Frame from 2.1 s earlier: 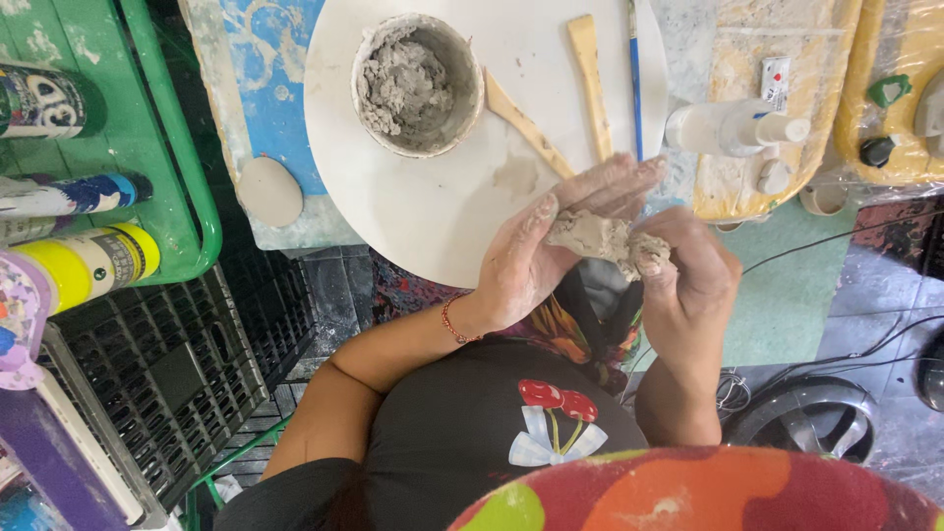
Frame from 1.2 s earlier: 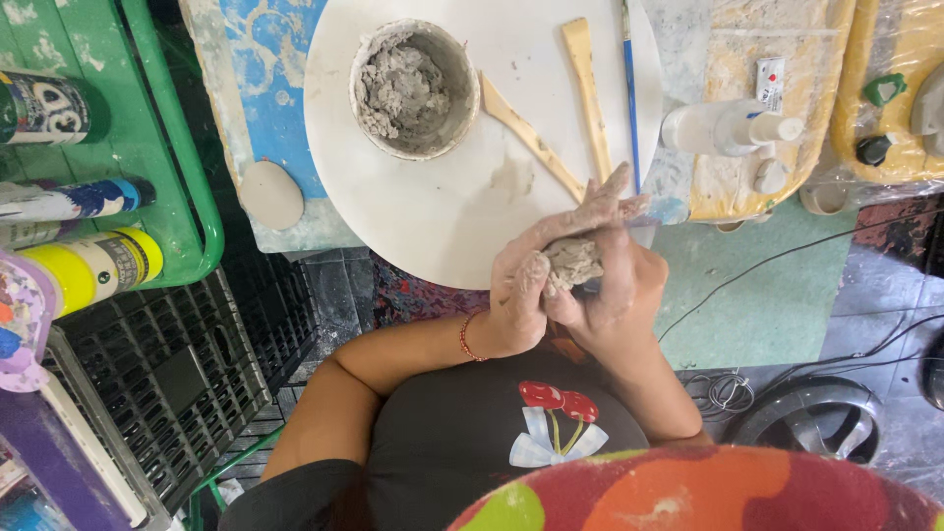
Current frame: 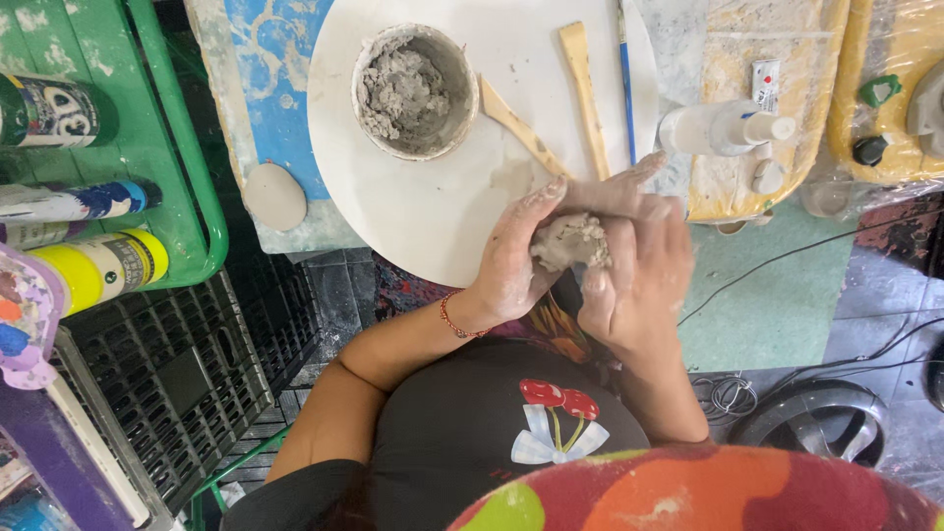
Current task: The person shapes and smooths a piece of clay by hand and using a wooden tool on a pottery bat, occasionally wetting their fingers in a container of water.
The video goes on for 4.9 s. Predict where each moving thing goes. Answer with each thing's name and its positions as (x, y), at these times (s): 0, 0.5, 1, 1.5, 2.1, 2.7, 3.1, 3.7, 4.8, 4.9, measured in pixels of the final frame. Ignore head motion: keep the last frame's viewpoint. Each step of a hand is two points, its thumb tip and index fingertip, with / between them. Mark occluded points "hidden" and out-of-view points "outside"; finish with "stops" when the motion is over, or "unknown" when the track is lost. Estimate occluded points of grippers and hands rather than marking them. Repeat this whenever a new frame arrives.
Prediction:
grey lump of clay: (571, 243) (519, 242) (524, 245) (518, 244) (564, 243) (627, 262) (659, 217) (616, 259) (640, 268) (642, 270)
left hand: (538, 182)/(587, 181) (514, 170)/(510, 238) (493, 176)/(520, 243) (491, 192)/(510, 253) (507, 230)/(557, 240) (545, 279)/(586, 214) (536, 291)/(605, 263) (541, 283)/(596, 256) (539, 244)/(605, 265) (526, 238)/(592, 228)
right hand: (584, 260)/(586, 210) (584, 274)/(629, 221) (563, 305)/(603, 212) (582, 319)/(616, 204) (578, 310)/(619, 205) (636, 283)/(642, 228) (668, 243)/(696, 213) (581, 260)/(610, 225) (664, 263)/(608, 259) (670, 266)/(616, 265)

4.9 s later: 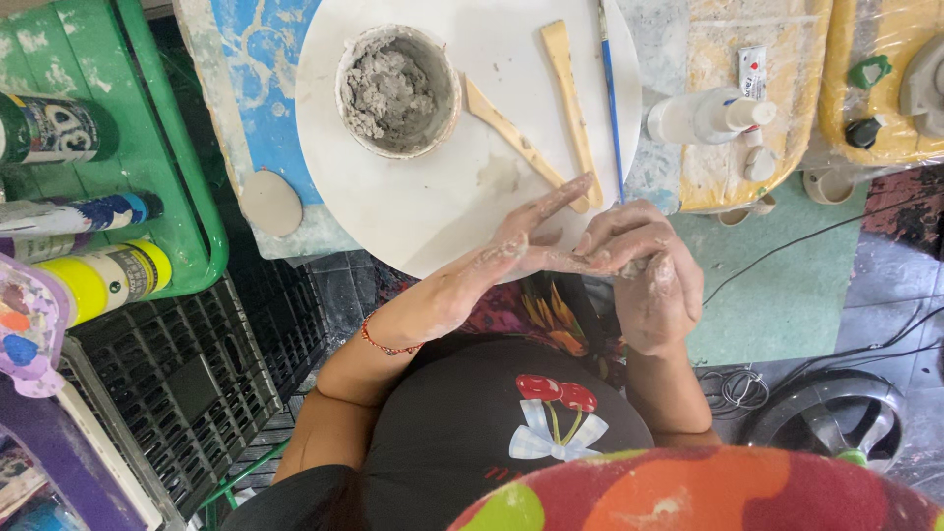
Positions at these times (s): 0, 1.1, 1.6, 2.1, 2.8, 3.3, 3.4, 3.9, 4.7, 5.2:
grey lump of clay: (633, 267) (636, 290) (590, 255) (626, 271) (625, 291) (569, 265) (550, 245) (508, 255) (516, 255) (499, 283)
left hand: (511, 238)/(581, 226) (486, 200)/(569, 221) (462, 172)/(561, 162) (477, 159)/(581, 142) (479, 163)/(568, 155) (504, 209)/(581, 163) (521, 205)/(579, 199) (496, 179)/(488, 270) (499, 176)/(536, 229) (469, 159)/(496, 278)
right hand: (660, 263)/(608, 263) (694, 246)/(626, 316) (623, 264)/(583, 218) (646, 276)/(601, 234) (722, 258)/(639, 317) (562, 287)/(616, 164) (551, 270)/(643, 167) (613, 317)/(616, 251) (604, 291)/(607, 220) (607, 299)/(595, 229)

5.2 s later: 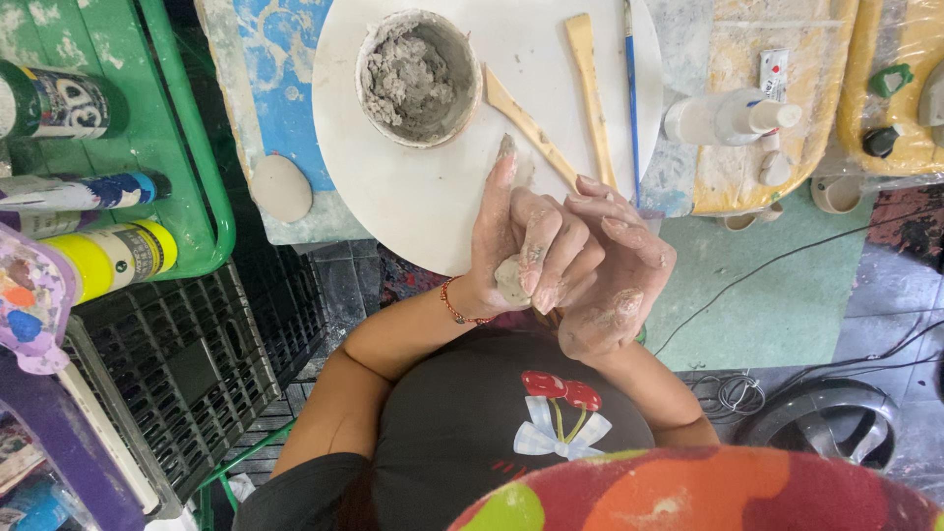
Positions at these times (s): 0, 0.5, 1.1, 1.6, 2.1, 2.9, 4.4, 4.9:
grey lump of clay: (515, 279) (511, 289) (524, 288) (523, 283) (532, 292) (526, 279) (524, 271) (526, 270)
left hand: (488, 152)/(511, 274) (508, 166)/(508, 272) (464, 193)/(556, 256) (463, 179)/(601, 145) (499, 257)/(612, 134) (481, 248)/(574, 198) (460, 223)/(565, 142) (467, 212)/(549, 125)
right hand: (625, 298)/(615, 227) (606, 297)/(619, 224) (518, 323)/(585, 185) (538, 295)/(606, 214) (552, 294)/(578, 235) (534, 285)/(542, 214) (549, 279)/(593, 199) (550, 277)/(600, 202)

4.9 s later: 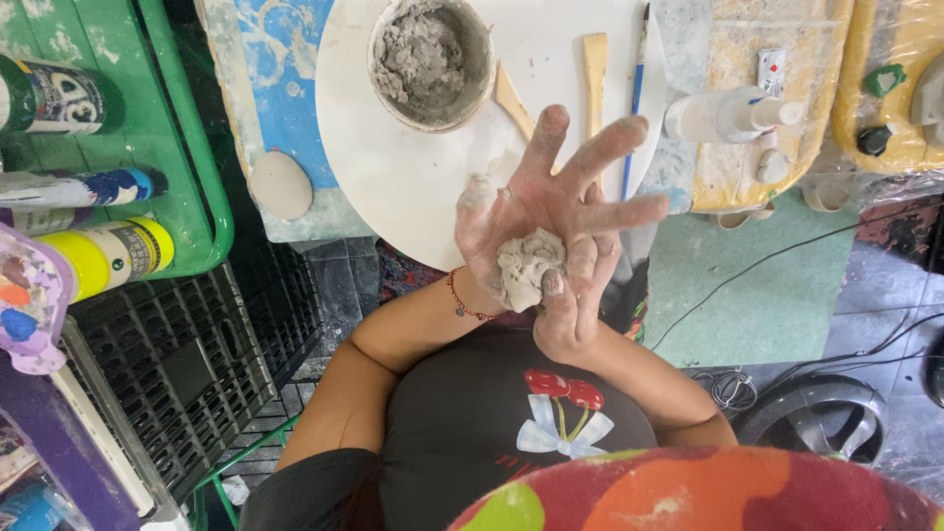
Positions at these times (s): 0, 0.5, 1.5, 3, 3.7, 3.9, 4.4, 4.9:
grey lump of clay: (529, 267) (517, 265) (530, 256) (533, 248) stops
left hand: (473, 208)/(556, 121) (425, 194)/(546, 128) (475, 156)/(585, 152) (480, 152)/(595, 130) stops
right hand: (552, 274)/(602, 200) (550, 262)/(563, 247) (546, 274)/(557, 254) (583, 267)/(578, 266) (615, 278)/(588, 274) (648, 290)/(604, 280) (602, 275)/(607, 262) (542, 244)/(568, 247)

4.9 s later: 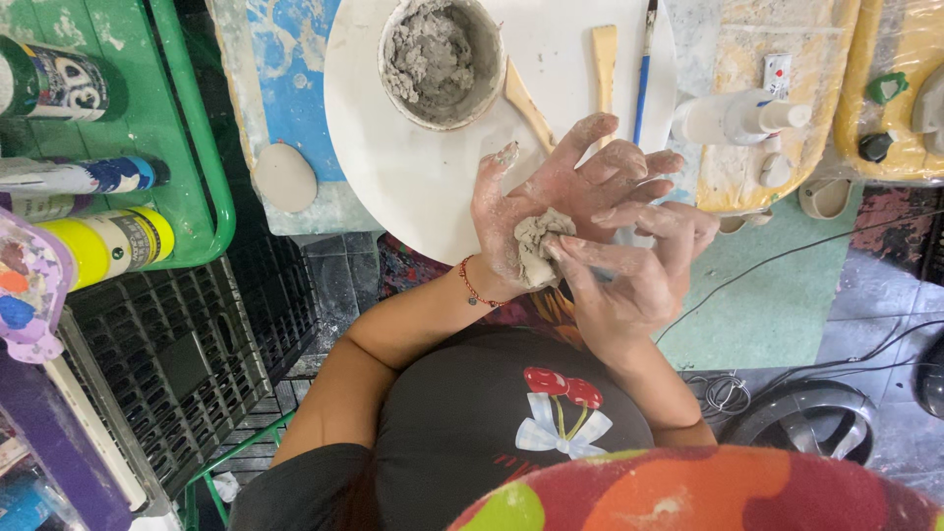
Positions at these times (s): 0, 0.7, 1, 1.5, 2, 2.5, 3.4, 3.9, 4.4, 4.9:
grey lump of clay: (541, 245) (539, 238) (546, 239) (589, 223) (581, 264) (582, 273) (601, 239) (600, 235) (633, 219) (610, 243)
left hand: (488, 148)/(606, 132) (493, 154)/(598, 126) (534, 167)/(599, 144) (570, 137)/(615, 187) (569, 194)/(656, 248) (579, 207)/(679, 216) (587, 251)/(594, 208) (585, 243)/(592, 207) (590, 238)/(586, 211) (579, 288)/(572, 248)
right hand: (551, 244)/(577, 246) (540, 281)/(553, 241) (516, 283)/(564, 245) (592, 228)/(589, 221) (549, 294)/(618, 212) (580, 266)/(575, 230) (604, 252)/(597, 216) (608, 242)/(618, 209) (638, 262)/(635, 189) (599, 275)/(584, 221)

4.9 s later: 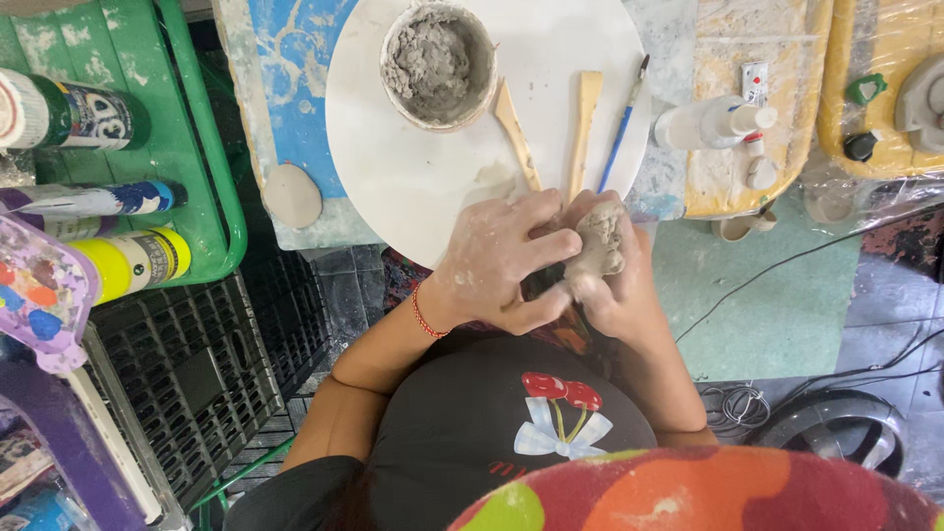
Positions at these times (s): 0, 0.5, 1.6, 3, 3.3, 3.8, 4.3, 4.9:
grey lump of clay: (597, 243) (578, 238) (581, 218) (583, 224) (597, 226) (599, 234) (617, 256) (683, 225)
left hand: (570, 288)/(561, 249) (579, 268)/(544, 208) (557, 250)/(561, 199) (559, 250)/(563, 216) (577, 274)/(579, 229) (587, 264)/(593, 185) (588, 270)/(603, 229) (568, 272)/(561, 175)
right hand: (587, 273)/(575, 225) (578, 239)/(564, 214) (588, 231)/(591, 208) (589, 254)/(592, 167) (612, 246)/(611, 178) (626, 247)/(629, 160) (606, 270)/(615, 191) (701, 221)/(683, 183)

